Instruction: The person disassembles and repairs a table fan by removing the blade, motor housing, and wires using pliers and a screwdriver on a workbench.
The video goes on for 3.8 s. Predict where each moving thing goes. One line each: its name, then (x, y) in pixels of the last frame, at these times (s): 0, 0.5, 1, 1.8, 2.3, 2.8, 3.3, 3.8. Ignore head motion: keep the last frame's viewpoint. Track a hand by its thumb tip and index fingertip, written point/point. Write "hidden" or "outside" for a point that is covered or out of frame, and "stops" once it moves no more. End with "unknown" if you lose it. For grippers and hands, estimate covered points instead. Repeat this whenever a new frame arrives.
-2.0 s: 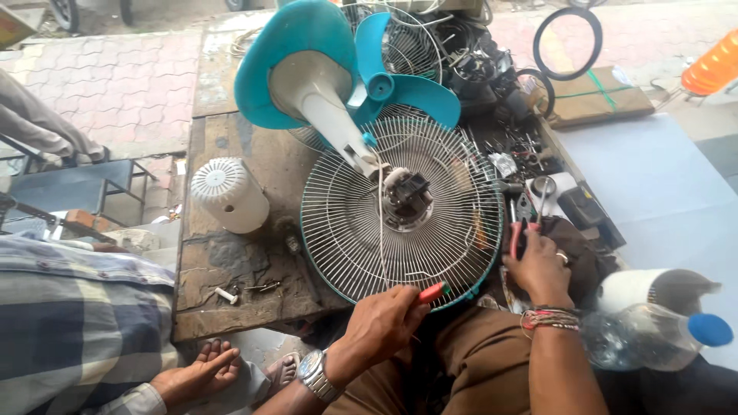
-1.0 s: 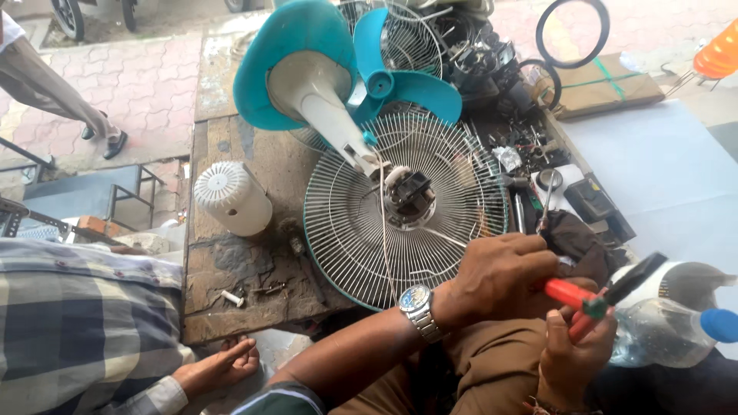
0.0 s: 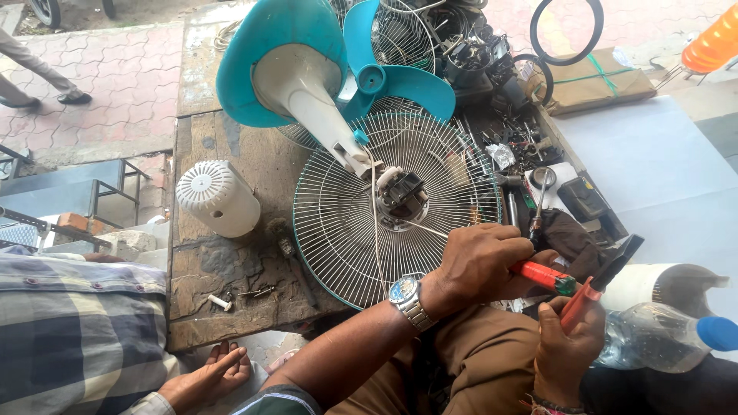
red-handled screwdriver with green cap: (515, 265) (536, 255) (575, 288) (522, 315) (562, 332) (574, 385) (553, 391) (549, 361)
red-handled pliers: (595, 286) (671, 330) (644, 321) (603, 328) (640, 374) (597, 341) (575, 358) (588, 359)
left hand: (555, 264)/(509, 269) (552, 231)/(511, 243) (556, 251)/(524, 257) (546, 262)/(516, 270) (543, 265)/(521, 269) (546, 290)/(528, 276) (541, 289)/(528, 275) (538, 279)/(528, 273)
right hand: (542, 304)/(572, 285) (572, 322)/(616, 308) (561, 317)/(597, 312) (539, 329)/(574, 316) (544, 333)/(577, 321) (537, 346)/(564, 337) (524, 353)/(557, 340) (529, 352)/(565, 339)

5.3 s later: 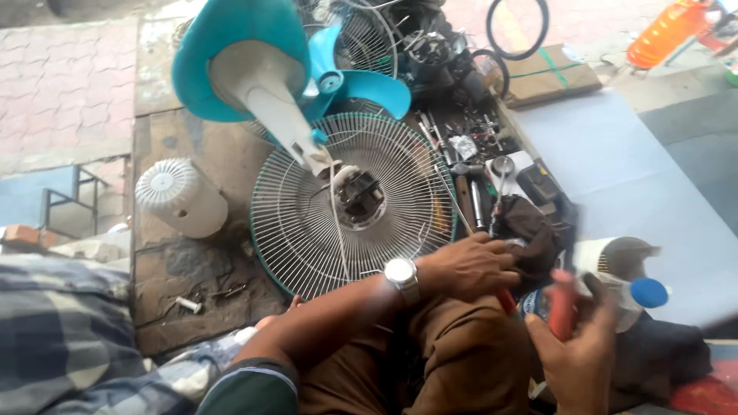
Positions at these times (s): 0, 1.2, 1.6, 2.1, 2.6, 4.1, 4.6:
red-handled screwdriver with green cap: (490, 271) (460, 212) stops
red-handled pliers: (565, 288) (527, 223) (509, 229) stops
long black-handled screwdriver: (498, 198) (498, 198) (501, 170) (380, 178) (368, 187) (371, 174) (377, 177)
left hand: (501, 292)/(505, 286) (396, 309)/(404, 298) (354, 229)/(345, 200) (378, 215)/(379, 205) (376, 215)/(371, 207) (371, 218)/(371, 208) (374, 217)/(377, 204)
right hand: (529, 319)/(584, 283) (489, 240)/(518, 233) (507, 181)/(529, 161) (374, 195)/(372, 151) (376, 203)/(351, 171) (348, 178)/(343, 157) (356, 164)/(361, 175)

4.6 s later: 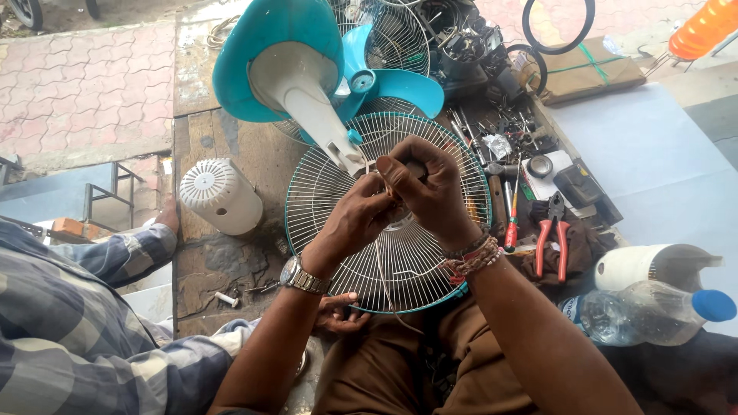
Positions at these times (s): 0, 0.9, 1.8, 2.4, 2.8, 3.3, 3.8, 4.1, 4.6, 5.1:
long black-handled screwdriver: (409, 175) (409, 176) (410, 174) (408, 182) (409, 192) (411, 196) (411, 186) (398, 194) (403, 201) (392, 185)
right hand: (386, 163)/(391, 173) (391, 160)/(390, 170) (386, 161)/(389, 170) (393, 177)/(395, 189) (392, 175)/(394, 179) (397, 194)/(399, 202) (410, 166)/(409, 163) (377, 215)/(382, 219) (373, 211)/(373, 216) (395, 216)/(351, 203)

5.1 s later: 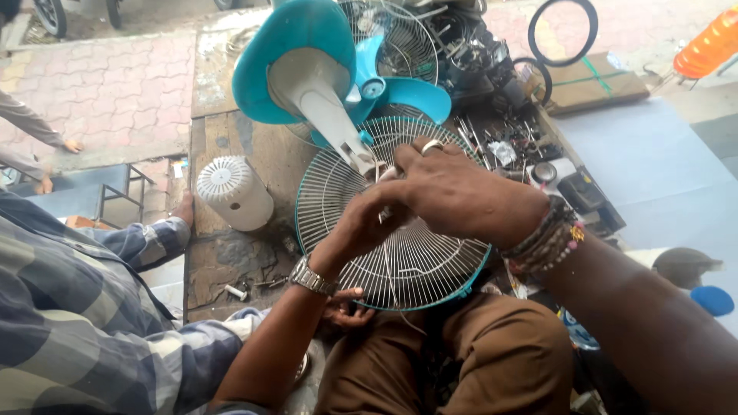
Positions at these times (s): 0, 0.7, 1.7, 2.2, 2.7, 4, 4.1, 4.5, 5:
long black-handled screwdriver: (401, 184) (402, 188) (396, 191) (397, 191) (395, 193) (389, 193) (392, 194) (390, 196) (396, 205)
left hand: (412, 220)/(410, 202) (414, 218)/(410, 200) (411, 201)/(403, 199) (411, 215)/(408, 195) (414, 205)/(399, 191) (411, 216)/(399, 197) (411, 215)/(399, 201) (410, 203)/(394, 192) (417, 217)/(392, 198)
right hand: (404, 211)/(364, 198) (396, 209)/(379, 193) (399, 202)/(411, 171) (396, 218)/(379, 196) (388, 220)/(370, 168) (385, 218)/(379, 205) (389, 213)/(383, 166) (392, 201)/(412, 173) (396, 204)/(419, 192)

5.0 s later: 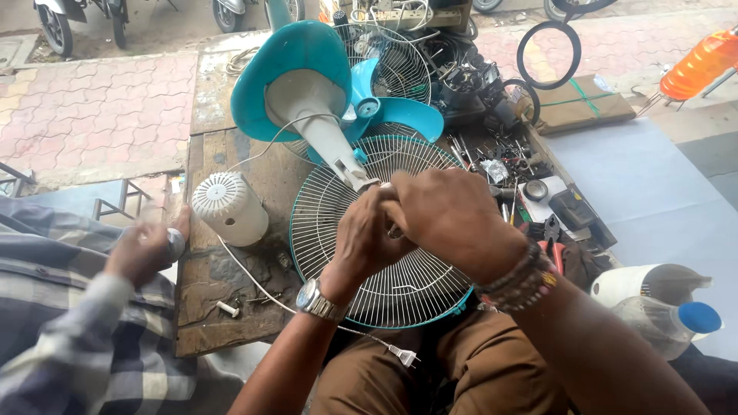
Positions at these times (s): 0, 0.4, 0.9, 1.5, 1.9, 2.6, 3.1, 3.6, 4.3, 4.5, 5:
red-handled screwdriver with green cap: hidden hidden (512, 227) (512, 227) (512, 227) (512, 227) (512, 227) (497, 323) (318, 132) (340, 111) (338, 104)
red-handled pliers: (552, 242) (552, 242) (552, 242) (552, 242) (552, 242) (552, 242) (552, 242) (552, 242) (557, 246) (571, 239) (574, 241)
long black-handled screwdriver: (397, 217) (477, 237) (500, 233) (501, 233) (497, 239) (533, 223) (527, 194) stops
left hand: (416, 229)/(391, 210) (393, 240)/(382, 230) (397, 235)/(384, 233) (379, 236)/(373, 233) (266, 266)/(262, 261) (338, 261)/(327, 266) (412, 299)/(398, 303) (484, 322)/(493, 304) (313, 146)/(324, 126) (331, 116)/(340, 94) (322, 95)/(344, 84)
right hand: (396, 215)/(418, 204) (509, 246)/(508, 229) (503, 261)/(513, 248) (505, 261)/(515, 248) (502, 263)/(512, 250) (528, 246)/(539, 230) (500, 249)/(522, 248) (495, 331)/(518, 321) (532, 276)/(577, 253) (555, 256)/(596, 244) (553, 257)/(582, 238)

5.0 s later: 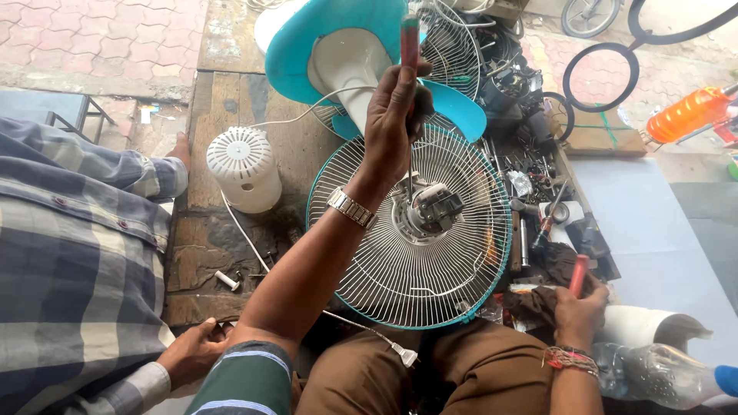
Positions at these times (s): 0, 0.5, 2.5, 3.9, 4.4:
red-handled screwdriver with green cap: (409, 86) (400, 94) (370, 98) (372, 100) (360, 95)
red-handled pliers: (579, 272) (560, 253) outside hidden (467, 4)
left hand: (405, 74)/(429, 68) (396, 86)/(417, 81) (364, 92)/(384, 92) (367, 100)/(385, 99) (352, 88)/(373, 91)
right hand: (559, 284)/(588, 271) (543, 281)/(572, 263) outside/(509, 0) (488, 37)/(461, 13) (523, 34)/outside

